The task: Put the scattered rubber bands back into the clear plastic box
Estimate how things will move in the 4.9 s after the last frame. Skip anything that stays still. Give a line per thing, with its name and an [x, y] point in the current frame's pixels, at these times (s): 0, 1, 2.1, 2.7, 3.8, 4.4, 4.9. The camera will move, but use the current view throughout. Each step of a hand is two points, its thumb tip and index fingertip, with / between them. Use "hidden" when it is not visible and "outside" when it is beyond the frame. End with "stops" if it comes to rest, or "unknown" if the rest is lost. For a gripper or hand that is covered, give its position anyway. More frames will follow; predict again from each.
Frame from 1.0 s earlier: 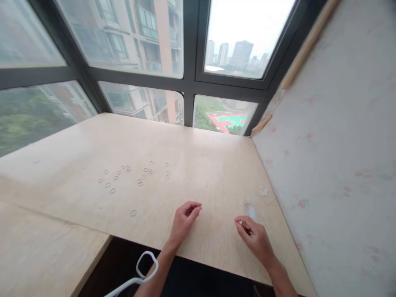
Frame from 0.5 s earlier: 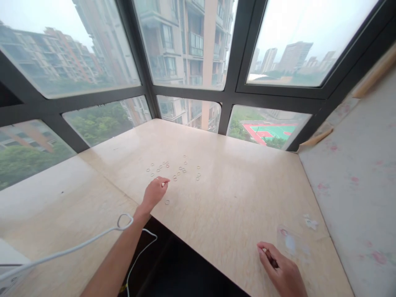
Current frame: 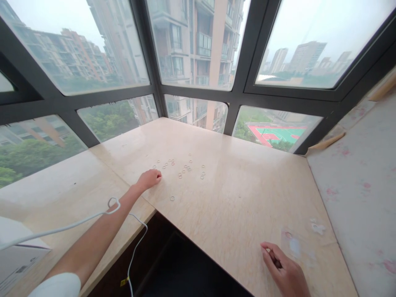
left hand: [160, 178]/[160, 180] [237, 193]/[232, 193] [268, 212]/[268, 215] [229, 211]/[236, 214] [222, 209]/[225, 213] [222, 207]/[228, 205] [223, 205]/[230, 203]
right hand: [264, 250]/[262, 249] [267, 246]/[262, 247] [269, 247]/[263, 246] [238, 210]/[227, 212] [187, 168]/[187, 170] [195, 172]/[196, 173] [262, 199]/[267, 209]

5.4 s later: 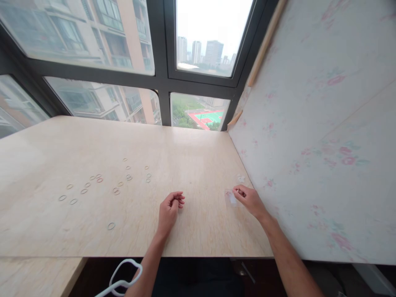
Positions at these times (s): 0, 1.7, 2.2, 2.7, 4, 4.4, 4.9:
left hand: [178, 199]/[183, 194] [95, 185]/[100, 184] [101, 182]/[102, 184] [135, 172]/[133, 172] [235, 187]/[230, 193] [230, 192]/[232, 194] [213, 185]/[214, 187]

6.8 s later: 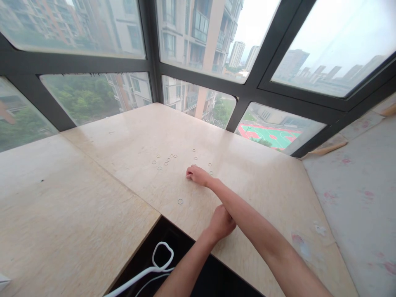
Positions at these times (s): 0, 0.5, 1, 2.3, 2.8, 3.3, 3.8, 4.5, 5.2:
left hand: [235, 215]/[238, 219] [233, 215]/[238, 221] [237, 213]/[244, 214] [241, 213]/[244, 214] [240, 213]/[243, 213] [191, 180]/[189, 176] [187, 178]/[189, 181] [300, 223]/[298, 222] [293, 221]/[293, 221]
right hand: [188, 176]/[188, 178] [203, 170]/[208, 179] [260, 195]/[255, 196] [329, 242]/[318, 240] [304, 264]/[297, 264] [303, 267]/[295, 259] [306, 269]/[296, 259] [310, 264]/[296, 257] [312, 265]/[298, 258]

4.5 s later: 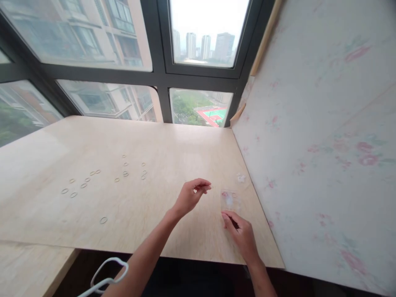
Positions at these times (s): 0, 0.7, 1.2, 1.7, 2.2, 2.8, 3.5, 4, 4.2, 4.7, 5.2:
left hand: [209, 188]/[210, 187] [213, 187]/[215, 186] [181, 198]/[184, 202] [179, 201]/[181, 204] [184, 205]/[187, 201] [186, 208]/[188, 201] [184, 207]/[187, 202] [183, 202]/[185, 201] [183, 201]/[185, 201] stops
right hand: [225, 215]/[220, 215] [226, 216]/[220, 215] [188, 212]/[183, 208] [123, 169]/[125, 171] [126, 165]/[126, 168] [132, 166]/[129, 168] [171, 160]/[176, 163] [238, 193]/[239, 189] [247, 193]/[245, 194] [236, 189]/[238, 198] [237, 190]/[234, 192]

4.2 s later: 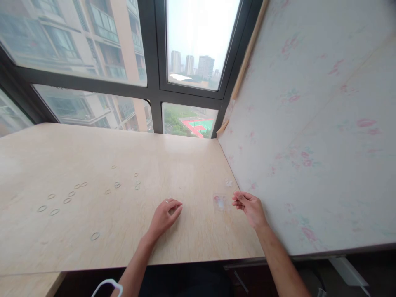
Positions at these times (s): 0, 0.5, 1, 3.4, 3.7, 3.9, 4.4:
left hand: [180, 208]/[182, 208] [180, 207]/[182, 208] [179, 206]/[181, 207] [101, 190]/[98, 192] [145, 183]/[144, 182] [167, 181]/[169, 180] [213, 192]/[216, 196]
right hand: [236, 194]/[234, 196] [227, 192]/[229, 201] [227, 193]/[225, 195] unknown

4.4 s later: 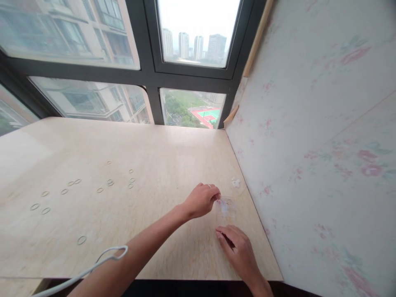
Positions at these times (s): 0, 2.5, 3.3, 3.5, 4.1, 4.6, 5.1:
right hand: [221, 233]/[215, 233] [71, 195]/[70, 194] [80, 189]/[88, 187] [90, 188]/[92, 188] [124, 181]/[127, 177] [211, 194]/[213, 196] [233, 199]/[232, 202]

